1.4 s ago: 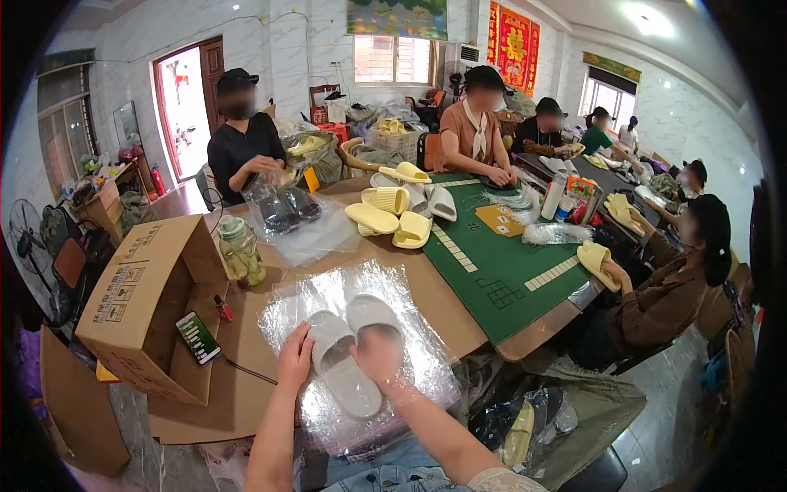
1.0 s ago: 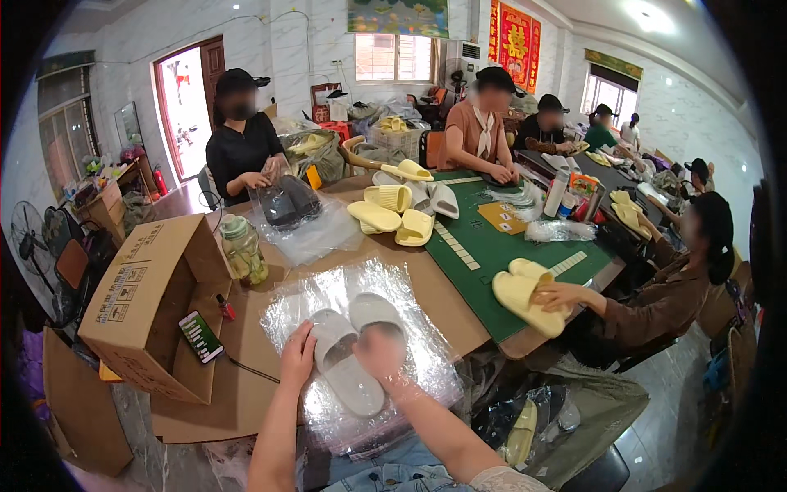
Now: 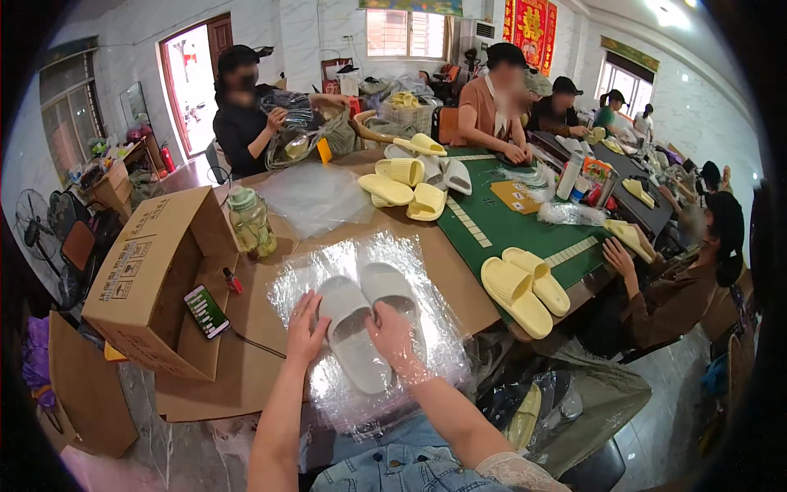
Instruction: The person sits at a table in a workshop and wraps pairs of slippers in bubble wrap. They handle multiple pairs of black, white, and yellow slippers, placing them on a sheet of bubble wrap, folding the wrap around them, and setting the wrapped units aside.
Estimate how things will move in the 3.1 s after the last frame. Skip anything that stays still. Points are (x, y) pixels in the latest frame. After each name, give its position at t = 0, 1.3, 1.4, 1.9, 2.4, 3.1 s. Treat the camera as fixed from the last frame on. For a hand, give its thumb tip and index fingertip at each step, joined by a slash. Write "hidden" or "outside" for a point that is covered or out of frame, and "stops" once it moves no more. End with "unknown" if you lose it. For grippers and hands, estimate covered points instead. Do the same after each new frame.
pair of white slippers in a clear plastic bag: (369, 322) (619, 340) (621, 360) (539, 409) stops
left hand: (327, 318)/(318, 295) (345, 335)/(342, 313) (342, 337)/(339, 315) stops
right hand: (369, 317)/(378, 316) (626, 362)/(637, 348) (629, 378)/(640, 363) (548, 436)/(549, 440) (530, 346)/(532, 347) (472, 374)/(470, 371)

